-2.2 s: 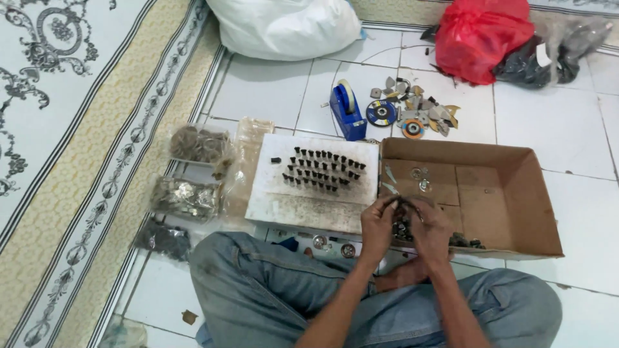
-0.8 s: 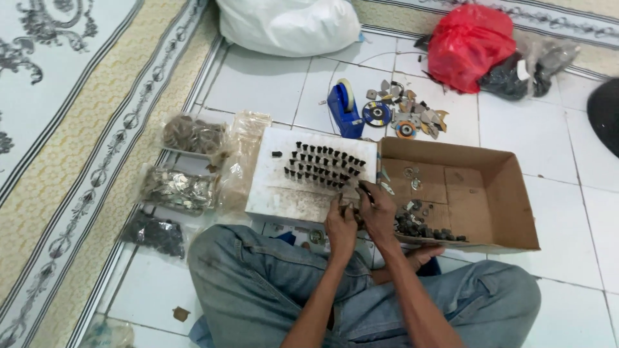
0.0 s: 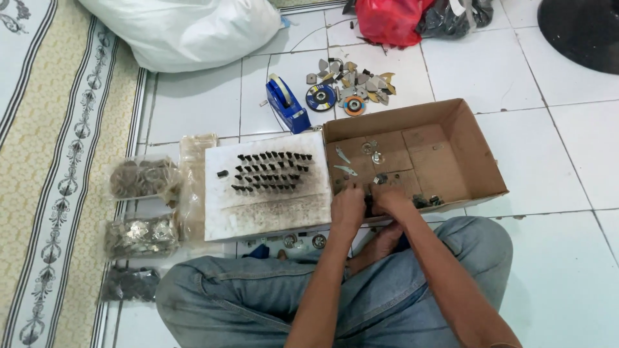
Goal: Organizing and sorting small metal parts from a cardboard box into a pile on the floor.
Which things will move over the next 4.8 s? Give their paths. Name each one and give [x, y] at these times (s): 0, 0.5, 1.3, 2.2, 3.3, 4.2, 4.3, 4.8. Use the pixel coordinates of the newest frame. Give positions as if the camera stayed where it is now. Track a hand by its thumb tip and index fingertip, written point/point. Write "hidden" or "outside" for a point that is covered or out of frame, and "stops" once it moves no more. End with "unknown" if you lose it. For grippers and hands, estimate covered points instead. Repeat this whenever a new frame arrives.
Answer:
left hand: [355, 197]/[355, 184] [355, 200]/[355, 192] [362, 192]/[363, 181] [365, 186]/[364, 195] [358, 168]/[357, 158] stops
right hand: [369, 196]/[380, 196] [375, 203]/[375, 201] [374, 186]/[376, 175] [409, 194]/[406, 185] [373, 189]/[370, 181] [368, 197]/[363, 187] [367, 198]/[362, 186] [368, 191]/[363, 183]

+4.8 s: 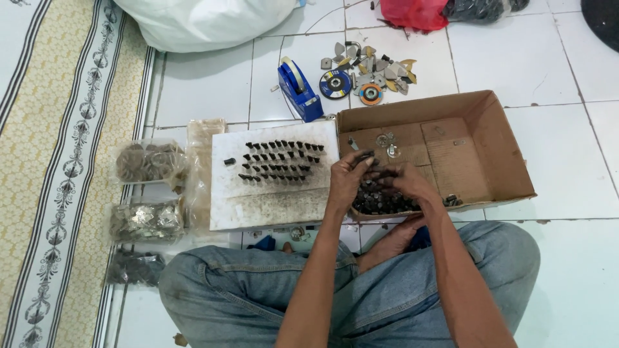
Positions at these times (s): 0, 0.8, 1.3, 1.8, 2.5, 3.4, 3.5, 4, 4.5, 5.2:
small black metal part: [364, 156] [371, 156] [374, 157] [366, 154] [372, 153] [375, 158] [372, 160] [336, 181] [310, 165] [305, 161]
left hand: [369, 160]/[370, 153] [377, 161]/[377, 151] [382, 162]/[384, 152] [372, 157]/[369, 151] [369, 156]/[369, 154] [376, 161]/[375, 157] [374, 161]/[372, 157] [338, 186]/[340, 180] [318, 190]/[307, 171] [315, 189]/[305, 168]
right hand: [381, 184]/[376, 175] [392, 162]/[392, 153] [397, 154]/[400, 148] [392, 155]/[397, 148] [383, 156]/[385, 151] [382, 164]/[380, 158] [383, 174]/[377, 164] [345, 185]/[345, 176] [316, 166]/[312, 161] [316, 165]/[311, 157]

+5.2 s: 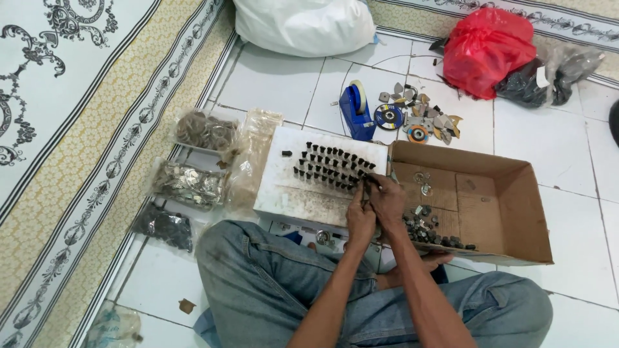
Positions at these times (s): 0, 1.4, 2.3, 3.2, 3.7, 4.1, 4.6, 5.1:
small black metal part: [365, 176] [379, 172] stops
left hand: [366, 204]/[361, 182] [408, 220]/[406, 228] [408, 219]/[406, 226] [409, 219]/[406, 223] [409, 218]/[405, 221] [399, 219]/[399, 225] [403, 211]/[408, 198] [390, 213]/[389, 213]
right hand: [372, 183]/[370, 174] [444, 218]/[446, 214] [445, 208]/[438, 207] [434, 228]/[434, 231] [432, 223]/[438, 222] [411, 216]/[413, 212] [429, 206]/[426, 201] [427, 216]/[429, 209]

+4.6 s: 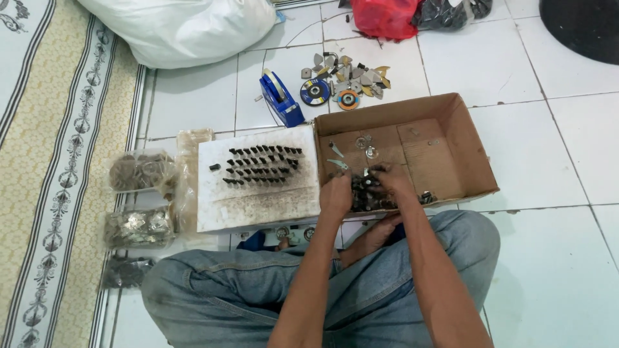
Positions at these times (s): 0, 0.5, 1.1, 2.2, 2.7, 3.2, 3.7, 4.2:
left hand: [345, 187]/[346, 173] [342, 189]/[341, 189] [347, 192]/[345, 197] [356, 169]/[356, 167] [355, 163]/[353, 159] [347, 172]/[348, 167] [350, 169]/[353, 162] [341, 171]/[346, 161]
right hand: [372, 171]/[370, 167] [370, 184]/[373, 175] [370, 209]/[372, 201] [369, 178]/[366, 173] [368, 181]/[366, 174] [362, 179]/[356, 168] [400, 175]/[395, 173] [397, 188]/[403, 185]

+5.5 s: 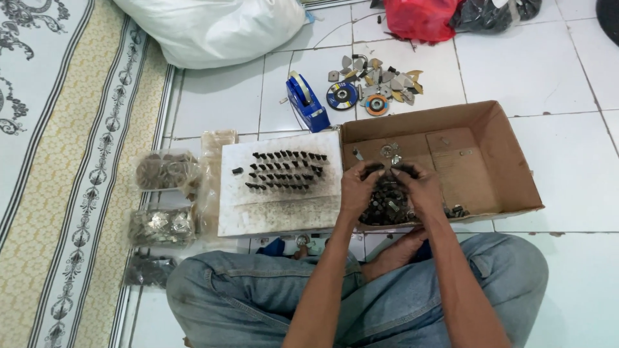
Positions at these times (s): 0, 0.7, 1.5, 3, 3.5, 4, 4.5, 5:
small black metal part: [373, 168] [382, 168] [390, 176] [317, 171] [319, 172] stops
left hand: [382, 170]/[381, 163] [384, 173]/[382, 167] [388, 181]/[388, 176] [317, 202]/[309, 183] [316, 200]/[308, 181] [319, 199]/[312, 185] [360, 183]/[365, 168] [359, 185]/[364, 171]
right hand: [395, 172]/[397, 165] [392, 171]/[394, 165] [398, 181]/[397, 175] [320, 176]/[316, 169] [320, 177]/[315, 170] [336, 169]/[333, 165] [391, 196]/[393, 193] [378, 189]/[381, 189]

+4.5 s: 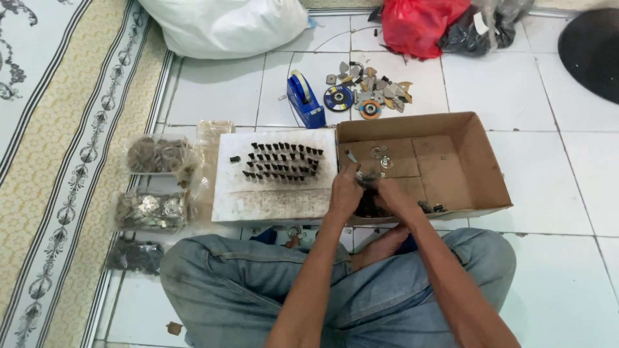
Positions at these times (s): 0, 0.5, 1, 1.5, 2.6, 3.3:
left hand: [354, 179]/[359, 164] [353, 181]/[358, 168] [368, 186]/[366, 188] [363, 189]/[367, 171] [364, 190]/[367, 174] [363, 191]/[365, 175]
right hand: [379, 195]/[381, 192] [366, 189]/[368, 188] [381, 182]/[380, 176] [395, 190]/[402, 188] [387, 185]/[390, 178] [412, 189]/[418, 197]

